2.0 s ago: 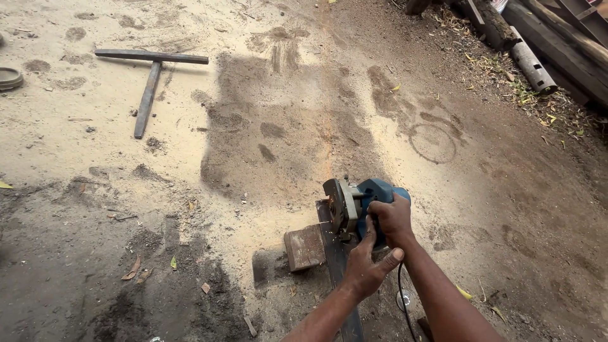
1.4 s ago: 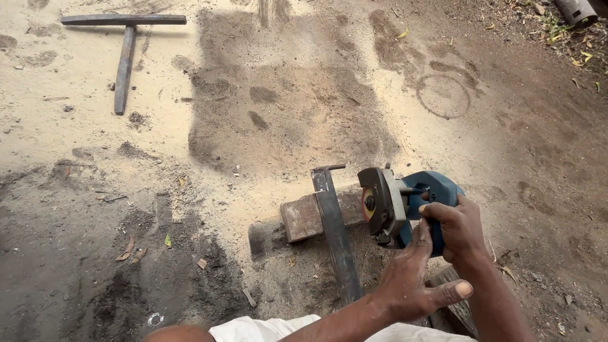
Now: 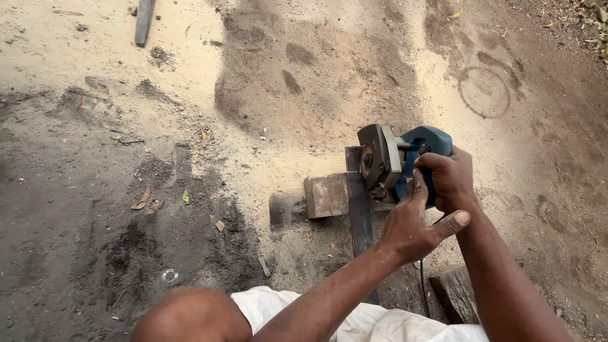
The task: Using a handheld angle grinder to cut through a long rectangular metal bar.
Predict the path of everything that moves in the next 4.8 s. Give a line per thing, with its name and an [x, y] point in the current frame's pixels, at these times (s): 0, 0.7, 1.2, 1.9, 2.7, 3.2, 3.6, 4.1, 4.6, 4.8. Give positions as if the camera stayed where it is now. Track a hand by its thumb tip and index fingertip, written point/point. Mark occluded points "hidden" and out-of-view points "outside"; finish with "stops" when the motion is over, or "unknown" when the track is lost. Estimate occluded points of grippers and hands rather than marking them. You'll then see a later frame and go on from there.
left hand: [464, 222]/[414, 174] [458, 225]/[408, 176] [453, 225]/[404, 177] [448, 223]/[401, 178] [447, 218]/[403, 174] stops

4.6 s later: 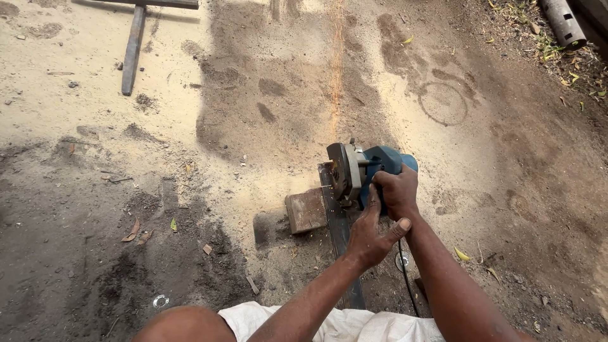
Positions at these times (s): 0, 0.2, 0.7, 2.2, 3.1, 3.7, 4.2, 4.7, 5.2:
left hand: [407, 225]/[369, 187] [406, 224]/[368, 188] [403, 223]/[367, 189] [403, 226]/[366, 188] [402, 222]/[364, 184] [400, 222]/[365, 185] [400, 222]/[364, 186] [398, 213]/[365, 181] [401, 219]/[364, 183]

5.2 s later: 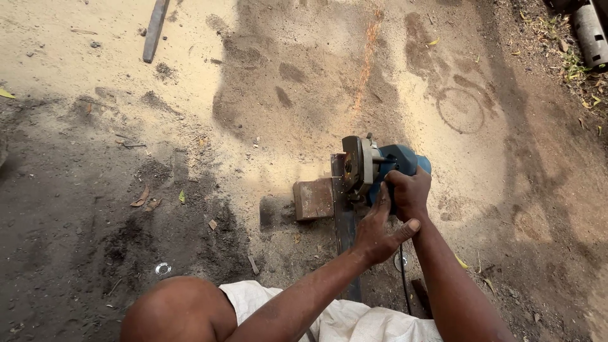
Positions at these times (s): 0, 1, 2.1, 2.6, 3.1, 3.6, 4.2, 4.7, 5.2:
blue handheld grinder: [382, 170] [404, 177] hidden hidden [490, 214] [468, 216] [452, 218] [441, 219] [434, 217]
long flat dark metal bar: [348, 249] [348, 249] hidden hidden [287, 71] [178, 152] [168, 142] [170, 138] [174, 142]
left hand: [417, 227]/[379, 184] [434, 237]/[400, 197] unknown
right hand: [391, 175]/[390, 173] [422, 175]/[423, 169] unknown

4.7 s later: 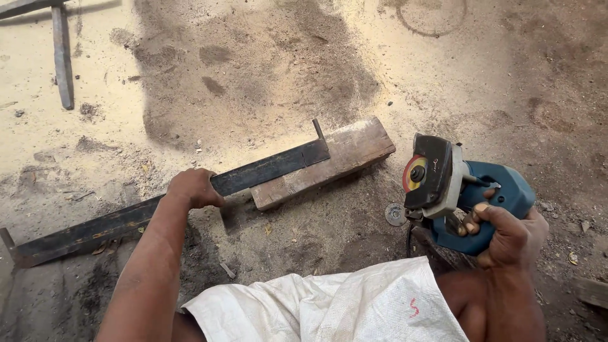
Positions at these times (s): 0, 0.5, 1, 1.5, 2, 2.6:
blue handheld grinder: [464, 194] [453, 195] [451, 194] [455, 194] [463, 193] [466, 194]
long flat dark metal bar: [171, 204] [178, 205] [180, 208] [188, 204] [185, 194] [171, 204]
left hand: [223, 207]/[214, 183] [221, 215]/[218, 184] [220, 216]/[218, 186] [242, 219]/[244, 168] [274, 173]/[302, 151] [259, 145]/[280, 128]
right hand: [485, 206]/[490, 191] [473, 204]/[476, 191] [471, 201]/[473, 192] [473, 197]/[477, 186] [479, 200]/[486, 189] [484, 202]/[489, 190]

